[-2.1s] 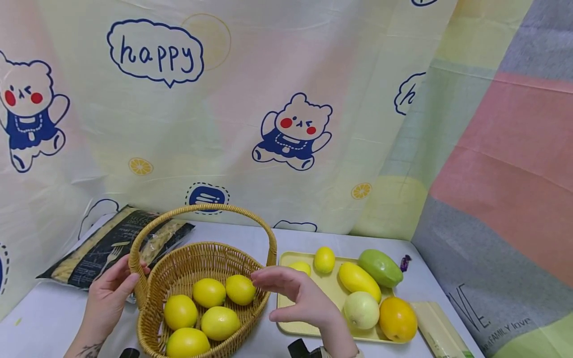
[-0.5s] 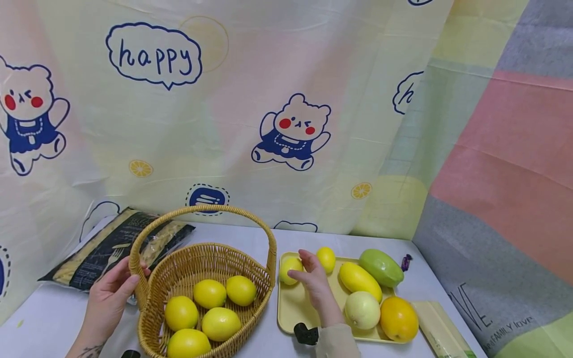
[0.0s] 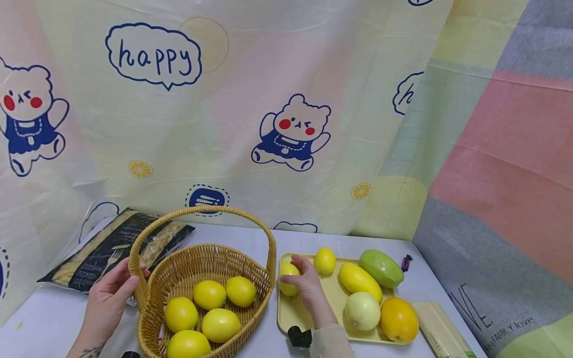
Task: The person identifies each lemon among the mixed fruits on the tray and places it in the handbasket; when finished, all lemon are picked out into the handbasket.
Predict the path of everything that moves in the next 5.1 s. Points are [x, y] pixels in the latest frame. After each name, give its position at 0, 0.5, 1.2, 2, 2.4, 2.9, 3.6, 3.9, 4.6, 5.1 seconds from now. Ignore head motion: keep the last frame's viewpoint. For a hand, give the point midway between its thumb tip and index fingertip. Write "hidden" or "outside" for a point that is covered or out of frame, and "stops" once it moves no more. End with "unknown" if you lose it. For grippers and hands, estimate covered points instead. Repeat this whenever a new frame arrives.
yellow lemon: [288, 279] [289, 282] [304, 269] [275, 293] [243, 299] [237, 303] stops
right hand: [291, 260] [290, 266] [303, 254] [277, 277] [247, 284] [241, 290] [244, 279] [256, 274] [313, 244] [329, 241]

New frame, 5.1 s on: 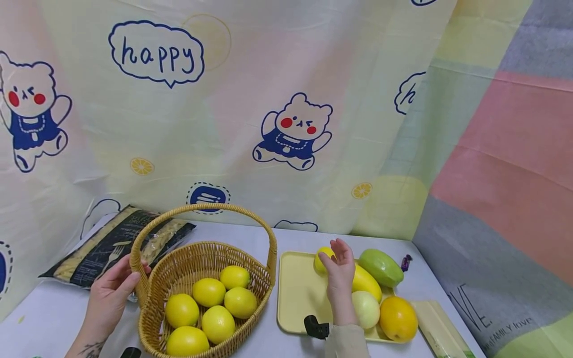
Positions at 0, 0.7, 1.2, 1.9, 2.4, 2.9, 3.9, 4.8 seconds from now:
yellow lemon: [323, 261] [321, 260] [321, 258] [321, 249] [319, 244] [302, 261] [208, 308] [196, 314]
right hand: [329, 240] [326, 243] [323, 244] [324, 236] [319, 233] [302, 248] [214, 295] [203, 296]

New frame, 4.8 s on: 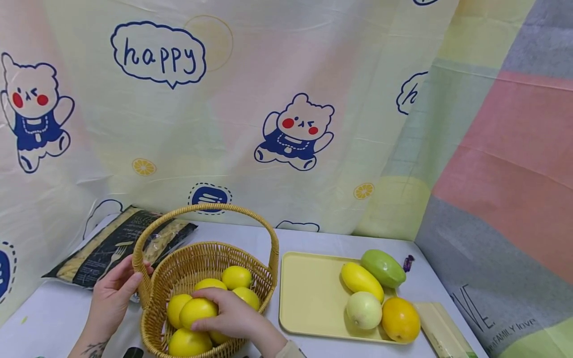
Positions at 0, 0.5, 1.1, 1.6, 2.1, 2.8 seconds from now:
wicker basket with handle: [208, 292] [208, 292] [208, 292] [208, 293] [210, 284] [210, 276]
left hand: [162, 252] [162, 252] [157, 280] [168, 306] [170, 291] [174, 283]
right hand: [205, 297] [241, 276] [280, 282] [272, 286] [272, 275] unknown

